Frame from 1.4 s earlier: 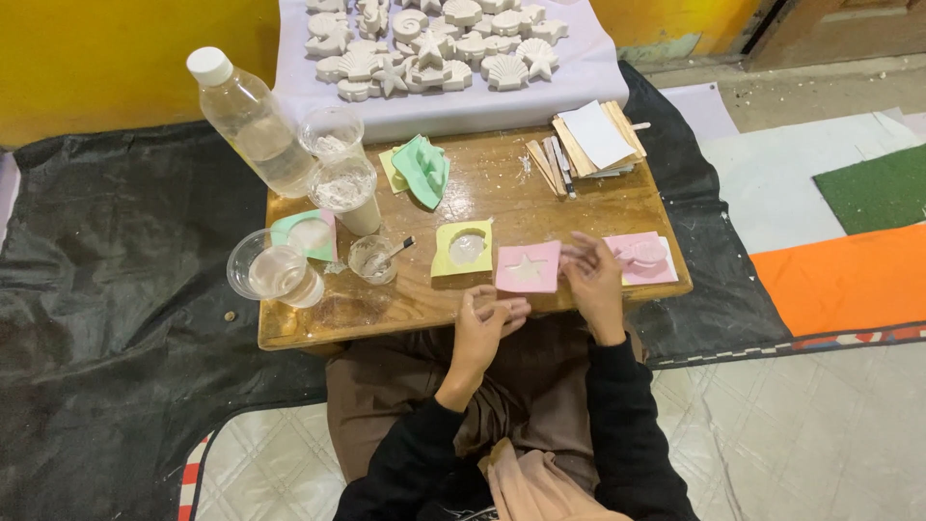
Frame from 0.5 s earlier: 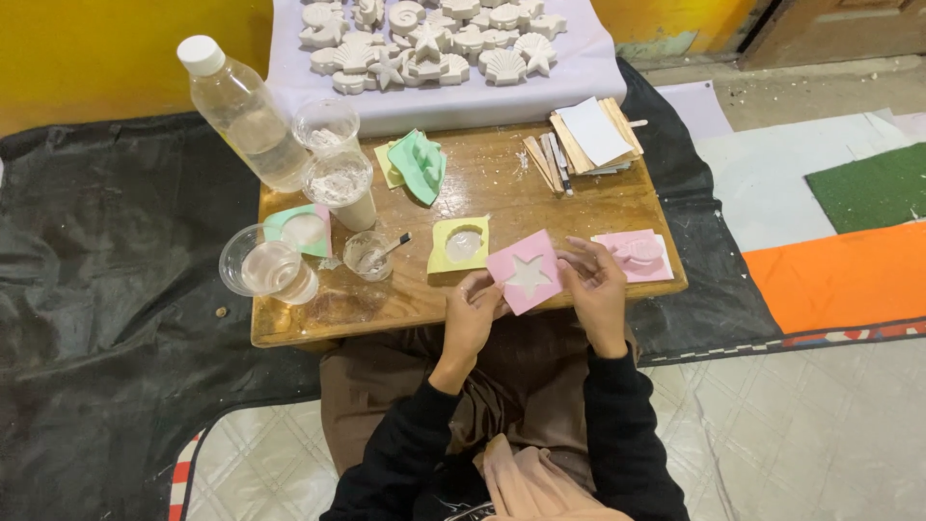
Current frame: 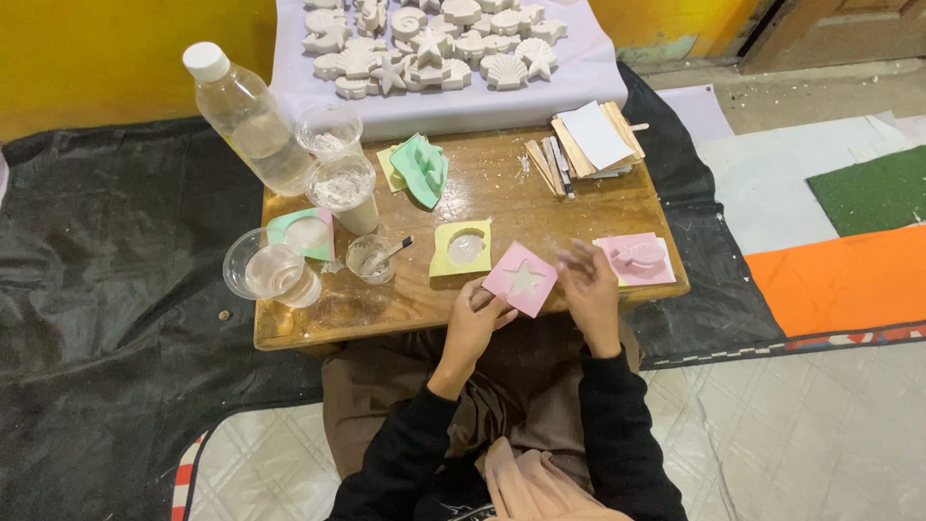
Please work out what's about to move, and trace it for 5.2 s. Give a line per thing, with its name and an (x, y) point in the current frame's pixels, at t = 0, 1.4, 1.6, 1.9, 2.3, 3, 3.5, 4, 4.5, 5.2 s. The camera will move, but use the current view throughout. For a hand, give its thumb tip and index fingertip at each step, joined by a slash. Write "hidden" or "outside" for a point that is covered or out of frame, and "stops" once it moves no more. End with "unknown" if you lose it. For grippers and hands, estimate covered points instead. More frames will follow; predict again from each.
pink star mold: (521, 279) (495, 247) stops
square wooden craft-stick panel: (598, 139) (585, 132) (584, 129) (582, 125) (620, 63) (602, 116) (527, 296) (609, 190) (501, 217) (523, 203)
left hand: (506, 295)/(492, 280) (443, 278)/(445, 285) (441, 278)/(445, 285) (443, 279)/(447, 288) (443, 276)/(445, 286) (447, 272)/(451, 282) (508, 291)/(503, 283) (461, 263)/(452, 260) (457, 252)/(443, 241) (438, 268)/(431, 256)
right hand: (559, 265)/(571, 240) (584, 167)/(584, 144) (583, 164)/(588, 140) (590, 139)/(591, 127) (660, 53)/(655, 62) (652, 100)/(655, 103) (553, 260)/(553, 234) (627, 208)/(638, 204) (538, 222)/(541, 216) (559, 230)/(560, 236)

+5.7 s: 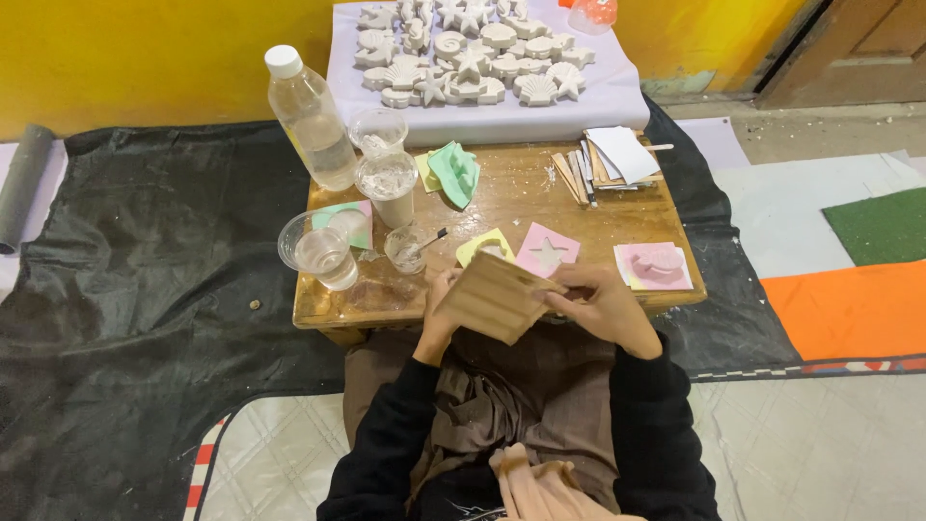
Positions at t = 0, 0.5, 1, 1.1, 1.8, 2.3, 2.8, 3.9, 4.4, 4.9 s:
square wooden craft-stick panel: (498, 297) (578, 233) (594, 237) (498, 283) (526, 252) (513, 267) (564, 207) (514, 272) (574, 231) (592, 206)
left hand: (476, 280)/(468, 271) (462, 264)/(458, 249) (468, 262)/(461, 249) (470, 268)/(457, 248) (469, 264)/(461, 247) (468, 262)/(460, 240) (467, 263)/(462, 240) (467, 265)/(460, 245) stops
right hand: (538, 299)/(542, 300) (592, 257)/(589, 262) (595, 254)/(602, 262) (538, 281)/(539, 288) (568, 254)/(572, 254) (557, 255)/(557, 258) (576, 225)/(580, 233) (560, 261)/(558, 266) (608, 248)/(609, 254) (604, 231)/(606, 240)

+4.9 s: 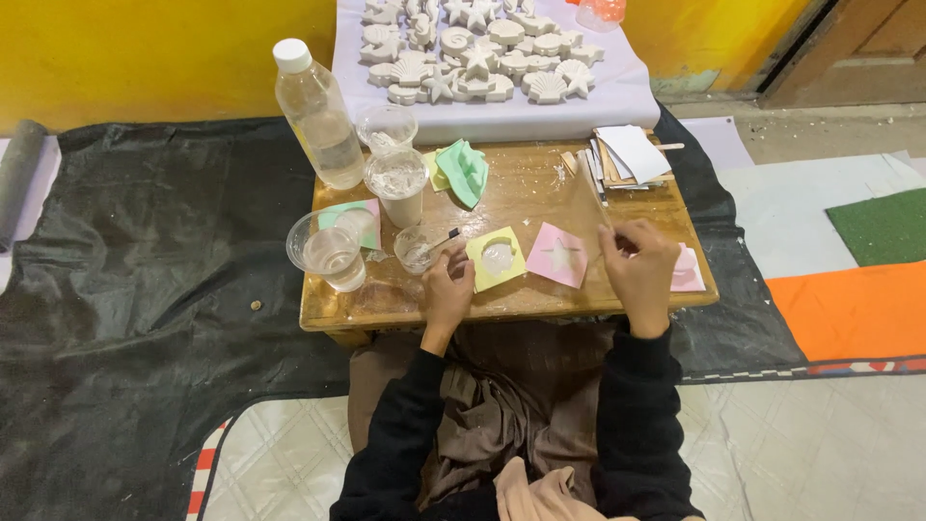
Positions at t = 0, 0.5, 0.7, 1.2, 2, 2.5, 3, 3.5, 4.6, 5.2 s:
square wooden craft-stick panel: (590, 203) (550, 232) (554, 229) (523, 260) (545, 231) (510, 295) (552, 232) (514, 272) (563, 230) (556, 231)
yellow shell mold: (496, 258) (499, 262) (494, 272) (480, 286) (487, 274) (484, 273) (485, 275) (474, 275) (489, 279) (489, 271)
left hand: (470, 261)/(464, 243) (476, 265)/(465, 248) (483, 278)/(464, 271) (457, 286)/(457, 270) (461, 274)/(460, 265) (462, 281)/(474, 270) (455, 277)/(471, 262) (461, 274)/(476, 258) (455, 266)/(478, 260) (457, 253)/(485, 254)
right hand: (603, 228)/(604, 237) (583, 238)/(583, 247) (590, 239)/(589, 246) (570, 263)/(572, 271) (584, 262)/(580, 274) (551, 297)/(555, 299) (582, 268)/(580, 281) (566, 274)/(576, 292) (596, 247)/(595, 265) (587, 252)/(583, 264)

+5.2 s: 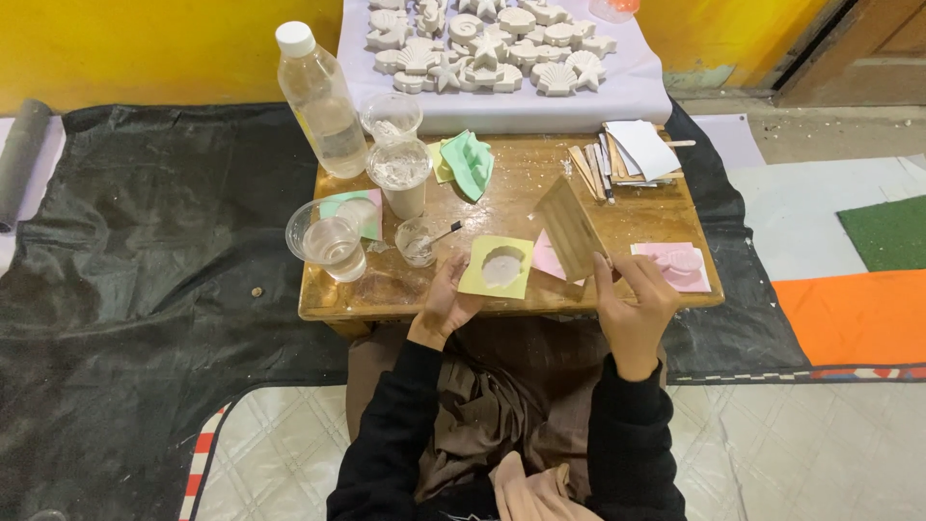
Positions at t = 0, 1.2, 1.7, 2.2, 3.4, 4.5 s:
square wooden craft-stick panel: (570, 230) (576, 229) (600, 225) (601, 227) (512, 293) (616, 231)
right hand: (601, 253)/(596, 265) (605, 259)/(599, 270) (622, 255)/(622, 254) (625, 259)/(623, 269) (556, 301)/(560, 296) (631, 264)/(630, 274)

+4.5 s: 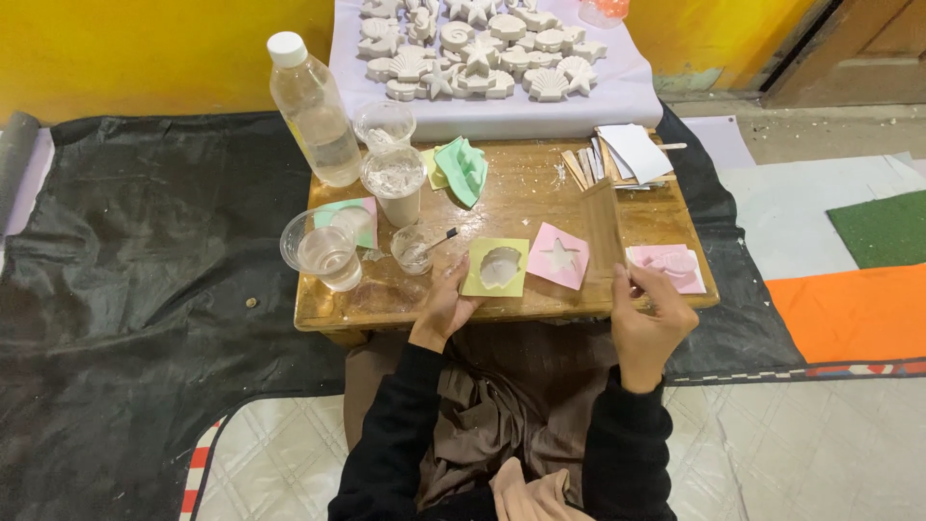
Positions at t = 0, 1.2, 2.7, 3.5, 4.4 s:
square wooden craft-stick panel: (603, 232) (588, 232) (532, 256) (531, 259) (566, 237)
left hand: (464, 258)/(478, 248) (465, 258)/(480, 252) (473, 274)/(472, 263) (472, 278)/(471, 248) (474, 264)/(475, 242)
right hand: (619, 264)/(617, 274) (607, 264)/(604, 274) (575, 275)/(581, 282) (579, 272)/(578, 281) (599, 267)/(595, 273)

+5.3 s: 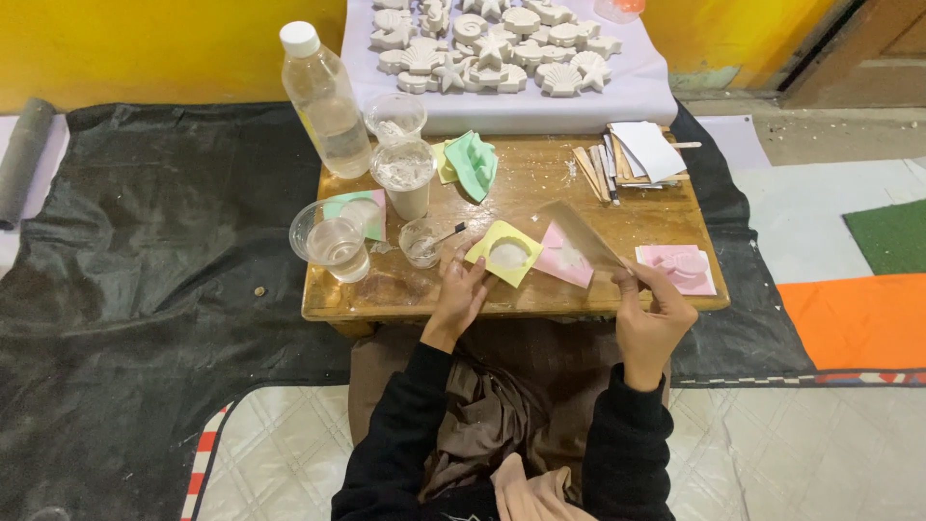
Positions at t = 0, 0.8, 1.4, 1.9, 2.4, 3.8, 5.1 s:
square wooden craft-stick panel: (583, 239) (583, 216) (458, 202) (505, 222) (509, 228) (554, 229) (547, 246)
clear plastic cup of water: (333, 243) (333, 243) (347, 231) (381, 233) (393, 230) (335, 242) (327, 245)
left hand: (481, 260)/(479, 238) (387, 273)/(350, 287) (375, 242)/(318, 211) (411, 251)/(360, 202) (410, 258)/(381, 204) (375, 251)/(301, 224) (475, 257)/(473, 252)
right hand: (622, 262)/(622, 262) (524, 249)/(521, 251) (404, 228)/(388, 218) (453, 248)/(460, 225) (462, 251)/(478, 229) (599, 238)/(605, 232) (586, 253)/(591, 260)

